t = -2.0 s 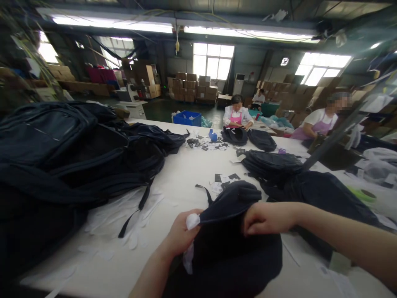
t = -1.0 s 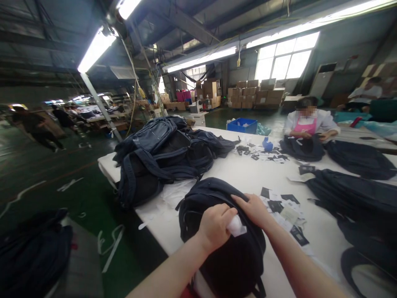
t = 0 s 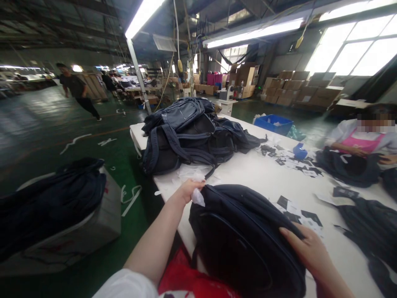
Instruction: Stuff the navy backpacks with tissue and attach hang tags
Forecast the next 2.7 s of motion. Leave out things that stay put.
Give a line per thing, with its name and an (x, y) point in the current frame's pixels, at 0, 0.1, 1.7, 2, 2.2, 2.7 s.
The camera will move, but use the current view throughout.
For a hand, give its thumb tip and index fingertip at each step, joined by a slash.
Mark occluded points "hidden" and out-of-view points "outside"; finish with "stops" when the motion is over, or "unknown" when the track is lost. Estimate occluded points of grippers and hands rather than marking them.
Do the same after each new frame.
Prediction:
navy backpack: (247, 242) (249, 244) (324, 276) outside outside outside
crumpled white tissue: (198, 194) (196, 200) hidden hidden hidden (242, 255)
right hand: (280, 228)/(280, 234) (287, 234)/(287, 239) outside outside unknown

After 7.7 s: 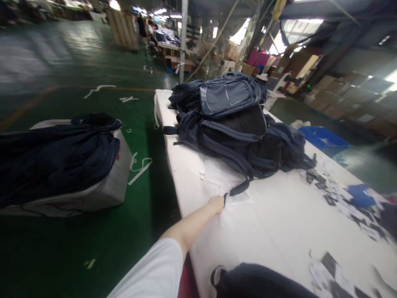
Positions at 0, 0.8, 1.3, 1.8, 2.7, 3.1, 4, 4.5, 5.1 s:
left hand: (224, 205)/(222, 201) outside unknown

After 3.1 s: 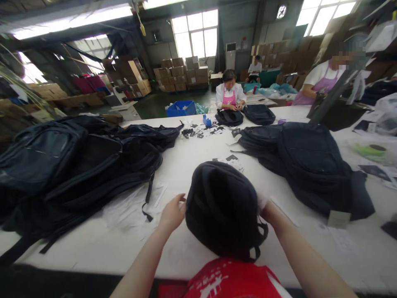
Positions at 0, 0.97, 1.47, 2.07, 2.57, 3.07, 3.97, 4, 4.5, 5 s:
navy backpack: (222, 209) (191, 201) (195, 194) (194, 217) (195, 222) (194, 218) (188, 223) (187, 224) (192, 222) (195, 222)
crumpled white tissue: (261, 203) (199, 182) (210, 171) (221, 183) (219, 248) (208, 235) (214, 179) (214, 180) (224, 175) (221, 230)
left hand: (184, 202)/(187, 196) (201, 238)/(204, 232) (195, 223)/(185, 210) (193, 218)/(188, 231) (198, 217)/(192, 231) (197, 217)/(191, 231) (182, 209)/(180, 205) (183, 205)/(180, 200) (190, 201)/(191, 210) (185, 200)/(189, 204)
right hand: (249, 194)/(245, 196) (198, 180)/(199, 185) (207, 168)/(209, 175) (222, 188)/(221, 184) (208, 247)/(214, 250) (202, 231)/(197, 231) (209, 180)/(211, 180) (208, 181)/(209, 181) (219, 176)/(222, 175) (222, 227)/(220, 229)

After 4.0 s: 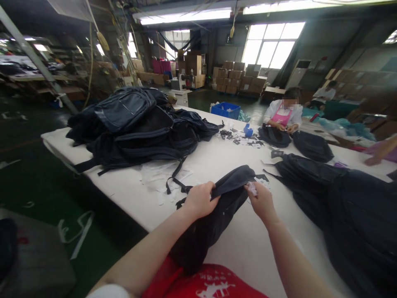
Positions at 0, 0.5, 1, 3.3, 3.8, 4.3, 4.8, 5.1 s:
navy backpack: (214, 214) (219, 214) (222, 216) (232, 220) (229, 221) (239, 217) (230, 212) (225, 212)
crumpled white tissue: (252, 189) (264, 189) (244, 238) hidden hidden hidden hidden hidden
left hand: (218, 195)/(215, 190) (228, 196)/(224, 204) (221, 193)/(221, 197) (249, 218)/(250, 225) (236, 211)/(237, 216) (224, 195)/(222, 201) (230, 202)/(228, 207) (234, 199)/(230, 203)
right hand: (246, 187)/(246, 188) (259, 187)/(260, 188) (246, 236)/(243, 237) unknown

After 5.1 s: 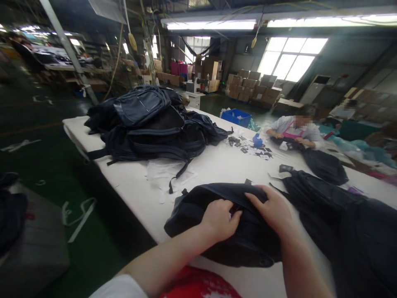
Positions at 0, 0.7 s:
left hand: (240, 211)/(235, 214) (208, 208)/(203, 221)
right hand: (248, 194)/(253, 190) (236, 199)/(242, 197)

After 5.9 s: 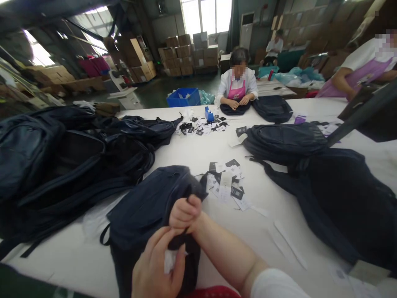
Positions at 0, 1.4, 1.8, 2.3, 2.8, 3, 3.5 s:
navy backpack: (152, 223) (147, 239) (144, 240) stops
crumpled white tissue: (171, 260) (180, 276) (193, 284) outside outside (196, 297) outside
black and white hang tag set: hidden hidden (224, 237) (242, 273) (226, 296) outside outside
left hand: (175, 245)/(172, 232) (187, 257)/(182, 259) (224, 266)/(219, 233) (232, 283)/(233, 277) (202, 282)/(207, 268) (201, 273)/(203, 260) outside/(205, 285)

